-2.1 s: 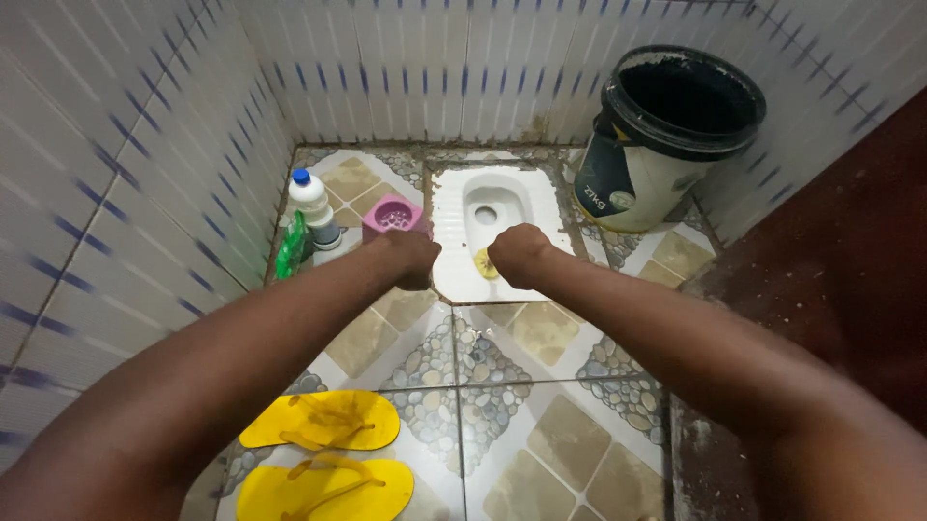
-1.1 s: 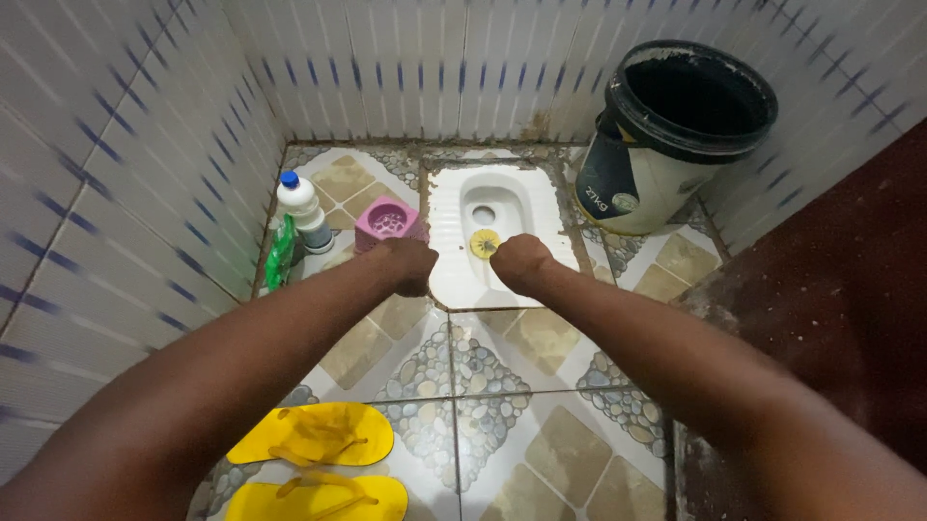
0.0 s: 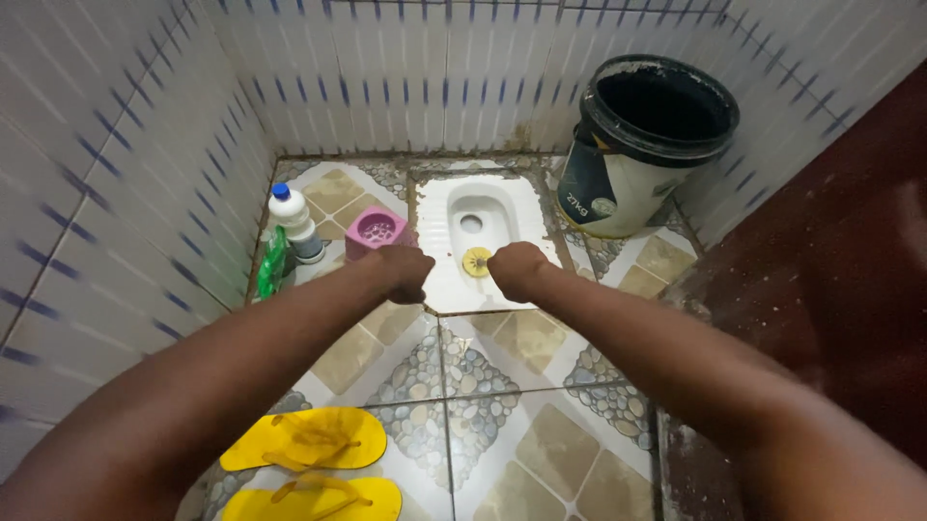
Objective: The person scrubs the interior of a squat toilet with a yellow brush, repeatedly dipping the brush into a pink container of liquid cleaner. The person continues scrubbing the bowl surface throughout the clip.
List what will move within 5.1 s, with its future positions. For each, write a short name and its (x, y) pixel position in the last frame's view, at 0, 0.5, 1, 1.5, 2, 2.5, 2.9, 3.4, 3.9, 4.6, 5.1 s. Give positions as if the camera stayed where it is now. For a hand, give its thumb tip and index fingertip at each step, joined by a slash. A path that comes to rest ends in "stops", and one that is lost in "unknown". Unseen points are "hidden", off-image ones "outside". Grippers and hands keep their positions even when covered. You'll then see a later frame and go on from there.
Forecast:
toilet brush with yellow bristles: (478, 262) (476, 259) (492, 259) (497, 252) (504, 272) (509, 278) (512, 255) (496, 254) (496, 257) (495, 254) (490, 253)
left hand: (416, 297)/(415, 280) (460, 295)/(467, 258) (483, 261)/(477, 245) (471, 268)/(463, 260) (471, 286)/(455, 285) (488, 298)/(471, 293) (498, 280)/(481, 273) (472, 275)/(459, 269) (466, 273)/(465, 273) (471, 274)/(471, 273) (457, 290)/(462, 277)
right hand: (514, 280)/(509, 278) (499, 279)/(507, 285) (492, 240)/(492, 245) (556, 201)/(569, 212) (567, 202)/(574, 215) (571, 202)/(579, 212) (560, 208)/(571, 217) (558, 217)/(567, 223) (565, 219)/(575, 229) stops

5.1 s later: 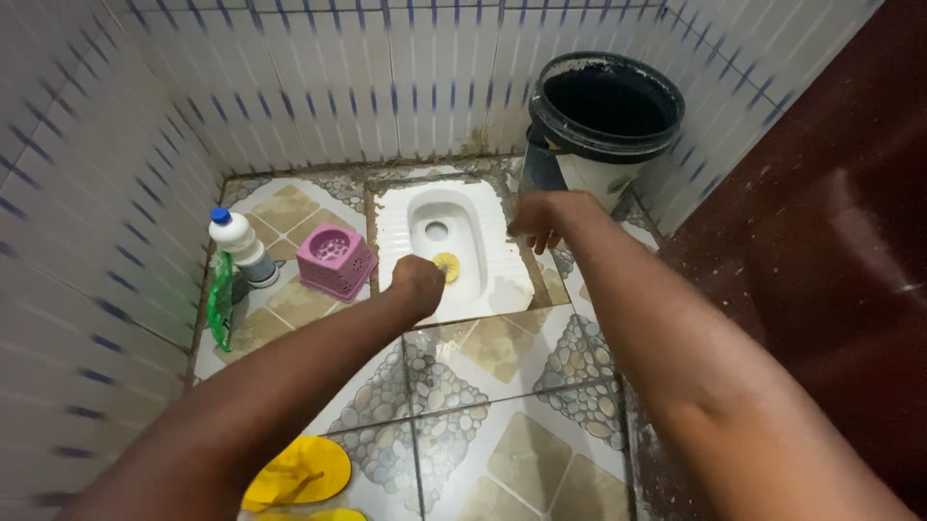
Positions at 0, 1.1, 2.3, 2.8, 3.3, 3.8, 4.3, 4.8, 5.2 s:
left hand: (415, 308)/(420, 295) (419, 310)/(422, 299) (423, 310)/(422, 301) (439, 314)/(438, 308) (425, 323)/(424, 318) (434, 325)/(433, 318) (445, 317)/(443, 307) (434, 315)/(433, 307) (432, 324)/(432, 319)
right hand: (511, 231)/(528, 241) (509, 231)/(520, 234) (507, 235)/(520, 242) (505, 235)/(518, 242) (499, 232)/(511, 238) (496, 228)/(510, 238) (494, 240)/(508, 248) stops

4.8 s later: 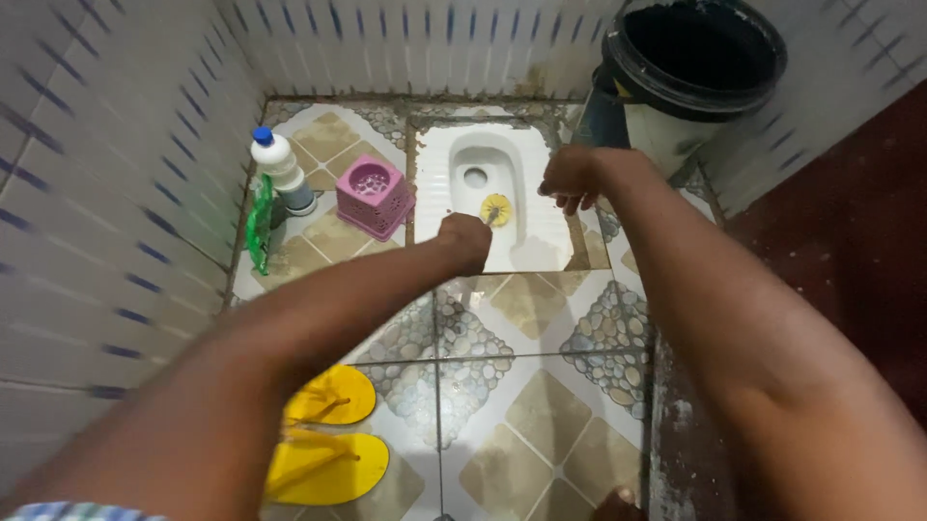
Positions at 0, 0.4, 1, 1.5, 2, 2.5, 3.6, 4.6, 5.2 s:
toilet brush with yellow bristles: (494, 213) (494, 219) (481, 217) (486, 222) (479, 222) (478, 225) (470, 216) stops
left hand: (469, 259)/(468, 251) (466, 268)/(466, 262) (453, 256)/(459, 246) (460, 265)/(463, 254) (483, 259)/(471, 259) (500, 278)/(492, 272) (323, 208)/(329, 195) (343, 232)/(348, 227) (369, 233)/(371, 224)
right hand: (543, 188)/(555, 199) (542, 189)/(553, 197) (545, 194)/(556, 199) (529, 208)/(543, 209) (491, 244)/(492, 262) (480, 232)/(477, 260) (514, 233)/(516, 233) (527, 221)/(525, 224) (534, 224)/(534, 227)

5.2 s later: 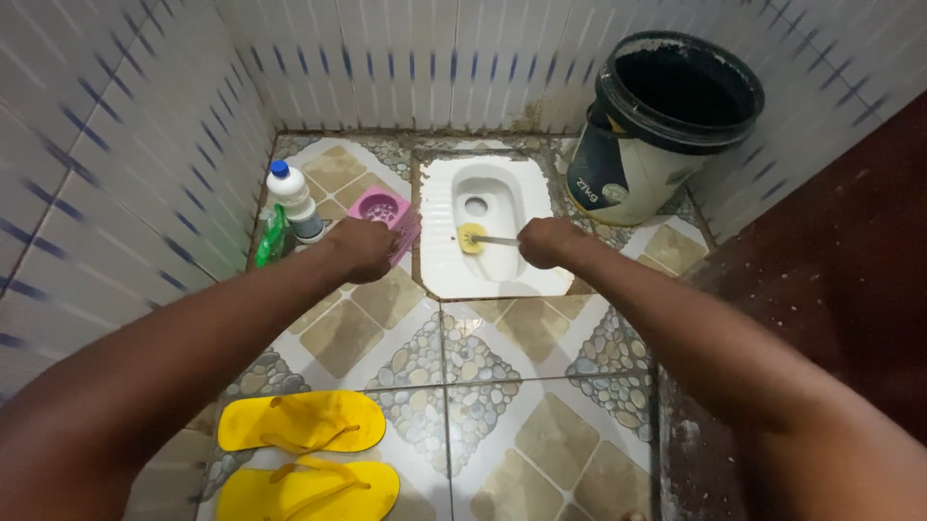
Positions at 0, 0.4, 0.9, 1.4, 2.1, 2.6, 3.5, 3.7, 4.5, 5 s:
left hand: (381, 257)/(383, 248) (381, 258)/(384, 251) (385, 270)/(398, 261) (407, 273)/(417, 261) (421, 282)/(426, 261) (423, 286)/(427, 265) (421, 283)/(425, 264) (421, 287)/(423, 265) stops
right hand: (537, 249)/(536, 252) (535, 252)/(534, 252) (540, 260)/(544, 258) (545, 270)/(545, 270) (539, 274)/(536, 264) (538, 276)/(538, 273) (544, 269)/(533, 261) (532, 264)/(526, 260) (535, 264)/(527, 258) (544, 268)/(532, 257)

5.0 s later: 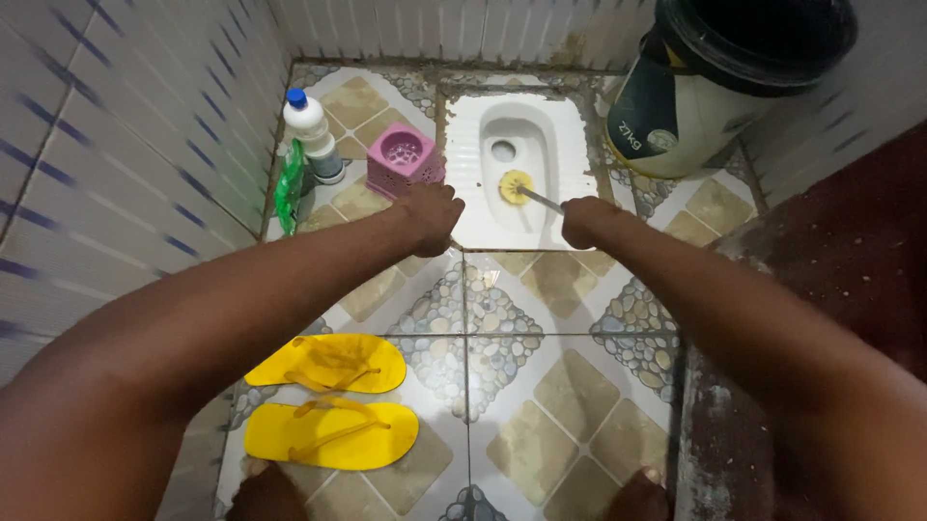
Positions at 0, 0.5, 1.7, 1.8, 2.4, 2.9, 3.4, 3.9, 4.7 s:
toilet brush with yellow bristles: (526, 192) (513, 196) (504, 192) (498, 200) (511, 206) (509, 188) (506, 214) (500, 184) (510, 202)
left hand: (447, 240)/(446, 214) (444, 241)/(448, 217) (434, 244)/(441, 228) (432, 245)/(439, 228) (431, 240)/(439, 225) (437, 245)/(446, 230) (421, 249)/(426, 229) (436, 249)/(442, 229) (422, 251)/(426, 234)
right hand: (575, 223)/(561, 210) (567, 224)/(555, 217) (522, 218)/(520, 219) (525, 214)/(518, 212) (552, 197)/(547, 193) (549, 197)/(547, 197) (543, 222)/(540, 220) (521, 216)/(519, 217) (554, 220)/(554, 216)

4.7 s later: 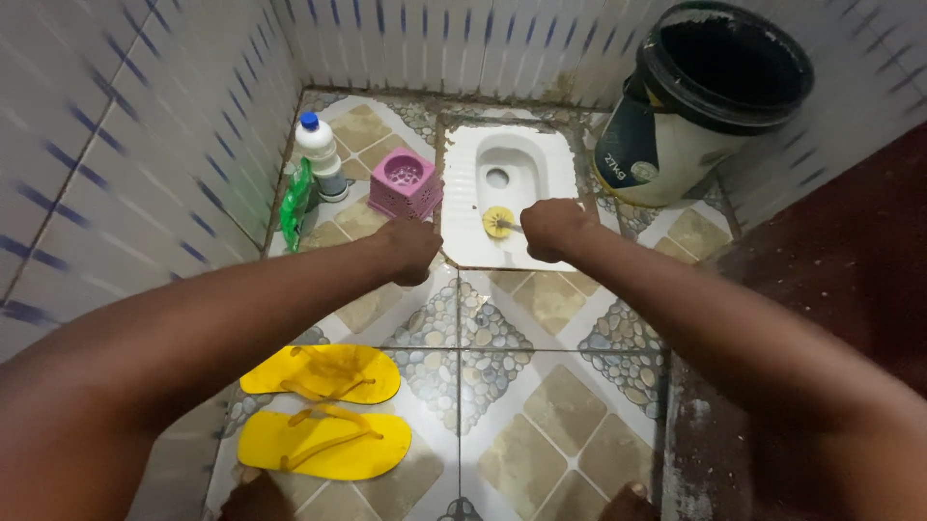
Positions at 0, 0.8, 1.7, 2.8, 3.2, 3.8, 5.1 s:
toilet brush with yellow bristles: (503, 223) (497, 216) (510, 193) (511, 197) (511, 197) (507, 193) (515, 243)
left hand: (418, 268)/(422, 252) (389, 263)/(387, 255) (429, 243)/(433, 231) (442, 233)/(453, 212) (438, 238)/(447, 213) (439, 237)/(447, 216) (430, 266)/(439, 245)
right hand: (544, 240)/(544, 236) (529, 260)/(530, 249) (555, 247)/(548, 227) (560, 243)/(554, 226) (548, 237)/(543, 225) (548, 234)/(543, 225) (542, 262)/(542, 263)

